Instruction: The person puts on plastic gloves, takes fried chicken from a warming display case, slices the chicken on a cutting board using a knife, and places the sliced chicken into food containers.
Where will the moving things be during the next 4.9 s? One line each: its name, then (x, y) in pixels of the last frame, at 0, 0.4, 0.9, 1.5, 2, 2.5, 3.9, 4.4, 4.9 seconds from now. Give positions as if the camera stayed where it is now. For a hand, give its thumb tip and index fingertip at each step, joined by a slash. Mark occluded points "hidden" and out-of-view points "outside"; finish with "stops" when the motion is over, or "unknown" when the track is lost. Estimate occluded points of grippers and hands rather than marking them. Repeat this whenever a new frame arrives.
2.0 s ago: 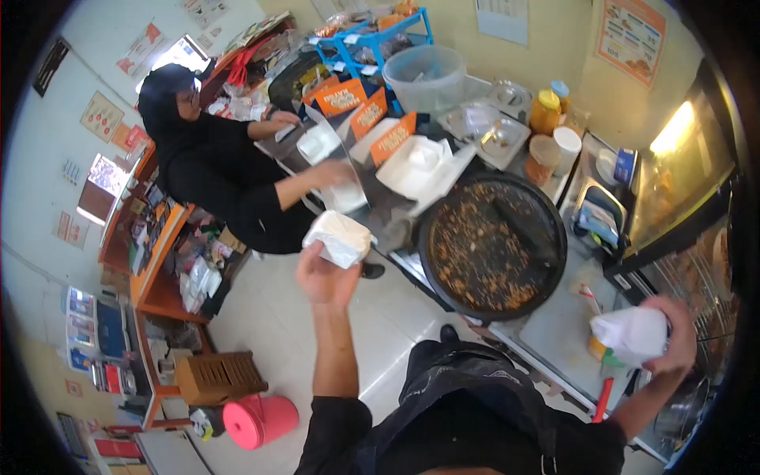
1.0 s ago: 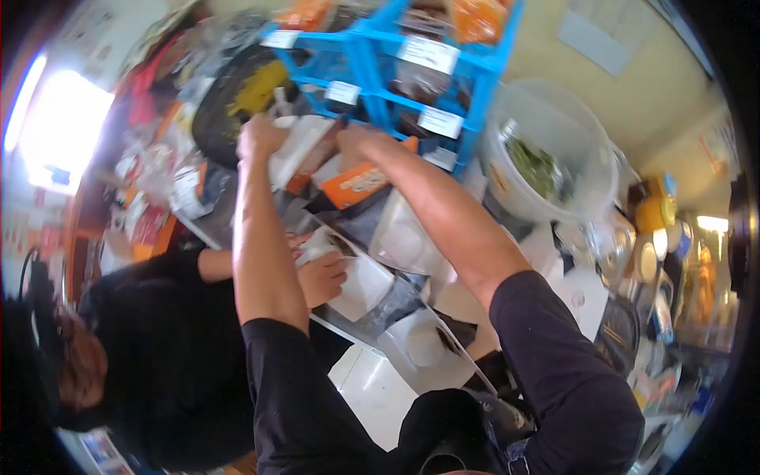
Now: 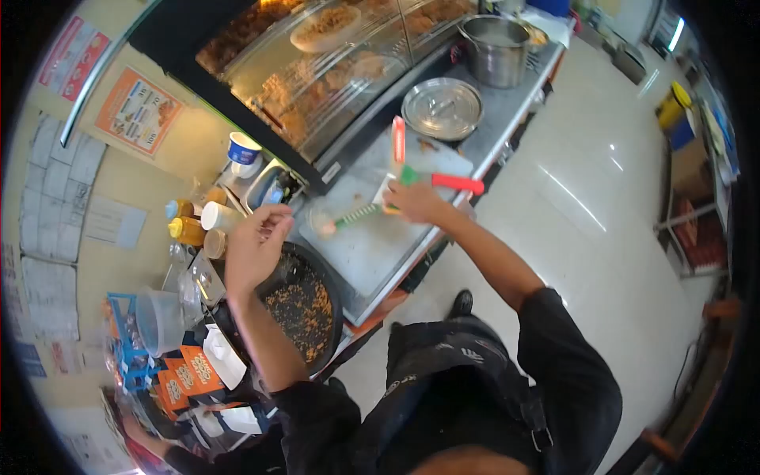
red, green and white paper food box: (392, 184) (463, 127) (447, 88) (430, 87) stops
sliding glass door: (439, 24) (439, 24) (439, 24) (439, 24) (439, 24) (439, 24) (439, 24) (439, 24) outside
left hand: (286, 221)/(288, 215) (332, 208)/(319, 223) (332, 182)/(329, 174) (418, 139)/(385, 131) (359, 153)/(360, 134) (318, 200)/(322, 172) (381, 103)/(387, 91) (385, 85)/(388, 63) (387, 29)/(374, 23)
right hand: (397, 214)/(387, 198) (482, 155)/(487, 146) (471, 95)/(465, 76) (454, 143)/(449, 136) (396, 154)/(391, 144) (386, 212)/(374, 206) (451, 142)/(446, 139) (494, 11)/(484, 2) outside

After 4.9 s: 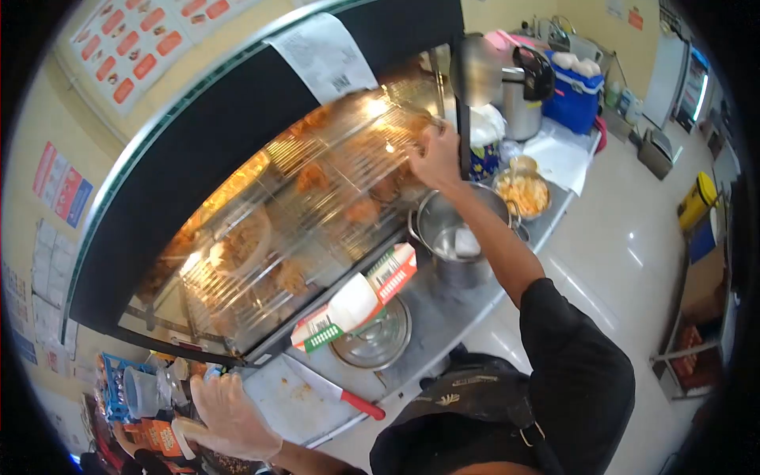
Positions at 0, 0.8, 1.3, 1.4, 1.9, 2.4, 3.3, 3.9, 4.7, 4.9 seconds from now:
red, green and white paper food box: (354, 299) (354, 299) (354, 299) (354, 299) (354, 299) (354, 299) (366, 272) (558, 142) (554, 153) (554, 153)
sliding glass door: (362, 172) (228, 263) stops
breaded fried chicken cutlet: hidden hidden hidden hidden (393, 78) (408, 215) (279, 404) (269, 409) stops
left hand: (189, 420)/(197, 380) (410, 69)/(404, 57) (369, 80)/(362, 67) (367, 79)/(361, 66) (427, 65)/(425, 52) (432, 210)/(447, 185) (282, 401)/(261, 405) (434, 130)/(434, 103) (369, 68)/(359, 61) (368, 67)/(359, 58)
right hand: (410, 149)/(426, 140) (549, 232)/(546, 224) (557, 227)/(557, 227) (560, 228)/(559, 229) (560, 237)/(558, 239) (526, 254)/(527, 250) (403, 301)/(399, 299) (555, 168)/(551, 155) (587, 230)/(589, 227) (583, 232)/(585, 229)

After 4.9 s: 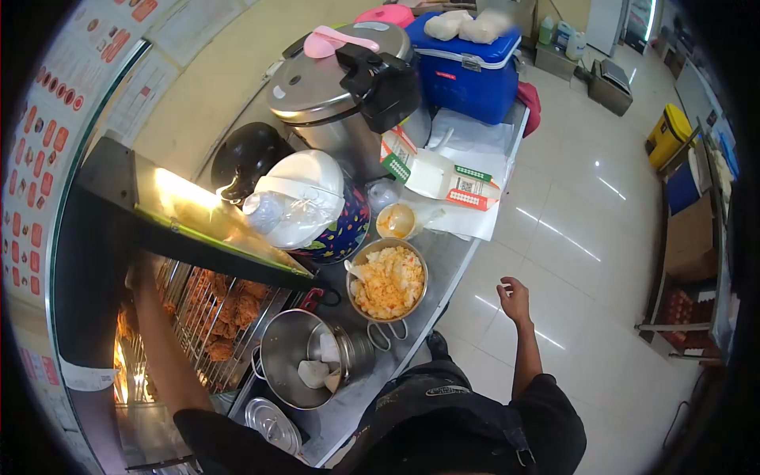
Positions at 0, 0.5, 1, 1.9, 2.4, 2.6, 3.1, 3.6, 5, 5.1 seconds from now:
red-handled knife: hidden hidden hidden (265, 460) (291, 466) (285, 469) (289, 472) (299, 457) (285, 456) (275, 458)
breaded fried chicken cutlet: hidden hidden (155, 274) outside (232, 463) (232, 463) outside outside stops
left hand: (149, 220)/(141, 208) (148, 223)/(139, 205) (164, 310)/(154, 286) outside outside outside outside/(248, 465) outside/(237, 472) (252, 432)/(254, 430) (244, 447)/(252, 447)
right hand: (499, 287)/(503, 280) (488, 287)/(490, 282) (466, 276)/(466, 271) (288, 473)/(276, 463) outside outside outside (304, 463)/(311, 461) (289, 457)/(290, 453) (288, 467)/(291, 463)

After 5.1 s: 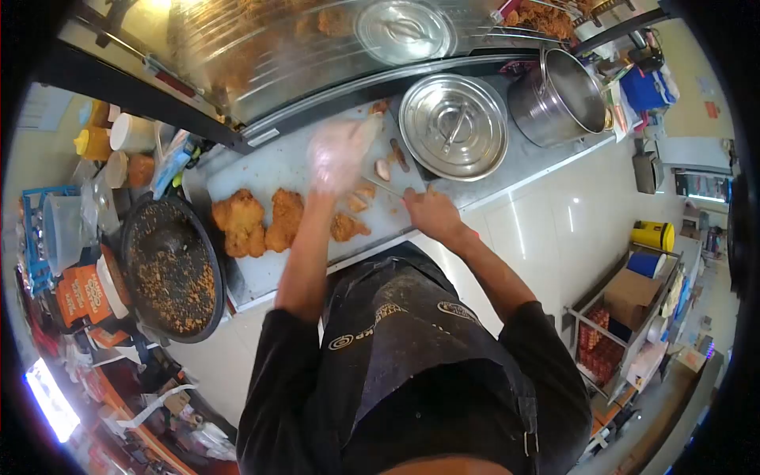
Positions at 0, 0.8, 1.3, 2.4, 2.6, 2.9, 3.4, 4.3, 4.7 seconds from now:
red-handled knife: (382, 188) (368, 209) (420, 230) (400, 211) (374, 216) (341, 224) (378, 184) (360, 202) (369, 184)
breaded fried chicken cutlet: (356, 207) (356, 207) (365, 194) (140, 297) (105, 316) (121, 294) stops
breaded fried chicken cutlet: (284, 220) (284, 220) (284, 220) (284, 220) (284, 220) (284, 220) (295, 208) (360, 192) (360, 192)
left hand: (368, 138)/(356, 152) (361, 151)/(346, 154) (356, 226)/(374, 157) (115, 320)/(115, 307) (90, 322)/(94, 315) (103, 292)/(108, 294) (313, 214)/(284, 190) (352, 137)/(334, 157) (367, 120)/(350, 136)
right hand: (407, 208)/(414, 204) (392, 232)/(396, 224) (430, 259)/(435, 262) (413, 237)/(418, 246) (382, 237)/(389, 245) (352, 251)/(357, 256) (396, 218)/(407, 224) (386, 218)/(393, 213) (396, 200)/(404, 198)

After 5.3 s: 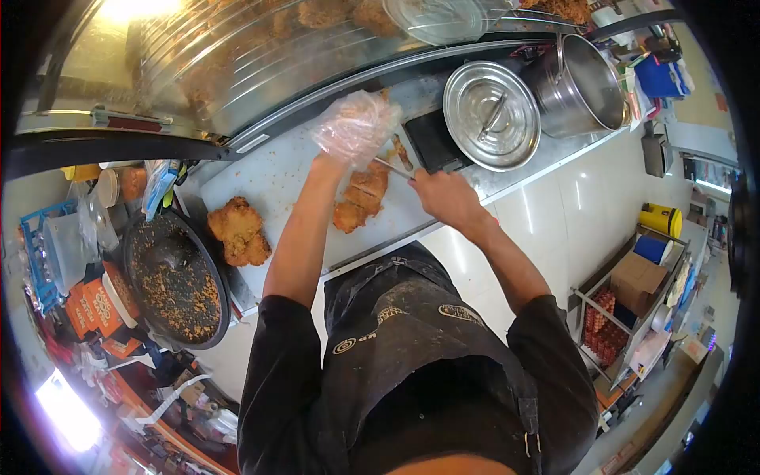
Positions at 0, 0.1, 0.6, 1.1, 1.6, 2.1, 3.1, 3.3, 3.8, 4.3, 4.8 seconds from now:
red-handled knife: (392, 167) (389, 179) (366, 206) (347, 225) (354, 212) (404, 242) (356, 201) (342, 209) (340, 224) (363, 221) (396, 193)
breaded fried chicken cutlet: (361, 196) (361, 196) (361, 196) (361, 196) (361, 196) (360, 213) (147, 395) (139, 381) (135, 361) hidden hidden
left hand: (396, 110)/(373, 123) (391, 115)/(371, 132) (356, 137)/(333, 161) (349, 170)/(333, 183) (356, 162)/(344, 160) (332, 253)/(370, 206) (143, 403)/(136, 387) (126, 379)/(130, 374) (128, 362)/(129, 359) (137, 362)/(129, 353) (260, 227)/(248, 211)
right hand: (412, 185)/(426, 183) (409, 198)/(423, 196) (388, 225)/(402, 222) (366, 253)/(379, 253) (370, 236)/(380, 233) (404, 274)/(403, 283) (384, 235)/(399, 236) (359, 229)/(372, 236) (356, 245)/(367, 256) (375, 246)/(389, 251) (416, 227)/(424, 228)

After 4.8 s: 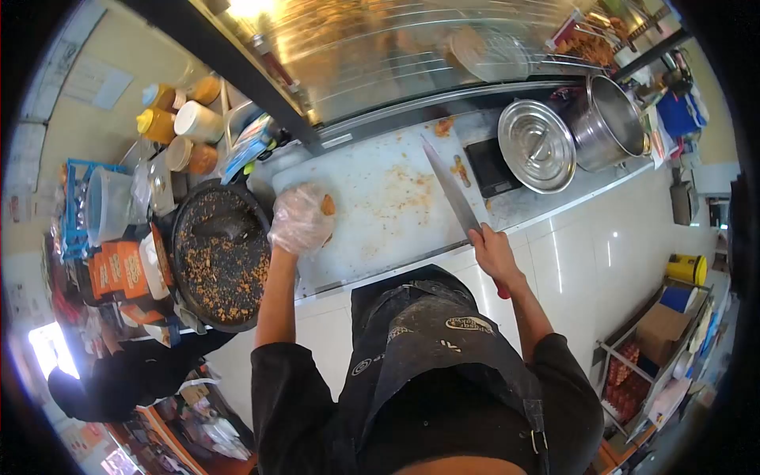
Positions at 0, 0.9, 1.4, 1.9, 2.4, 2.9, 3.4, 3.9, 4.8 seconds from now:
red-handled knife: (457, 202) (406, 220) (423, 207) (427, 194) (399, 231) (454, 237) (421, 252) (253, 242) (206, 232)
breaded fried chicken cutlet: (318, 208) (399, 200) (399, 200) (399, 200) (399, 200) (402, 199) (403, 183) (210, 252) (120, 289)
left hand: (334, 211)/(325, 196) (404, 159)/(389, 156) (414, 152)/(394, 156) (425, 148)/(410, 147) (386, 183)/(384, 174) (385, 247)/(408, 192) (411, 202)/(409, 163) (194, 272)/(189, 242) (101, 278)/(102, 277)
right hand: (473, 232)/(479, 236) (421, 230)/(432, 229) (438, 224)/(442, 222) (446, 213)/(455, 213) (415, 248)/(426, 247) (452, 265)/(449, 278) (416, 257)/(415, 266) (278, 282)/(292, 289) (210, 259)/(220, 268)

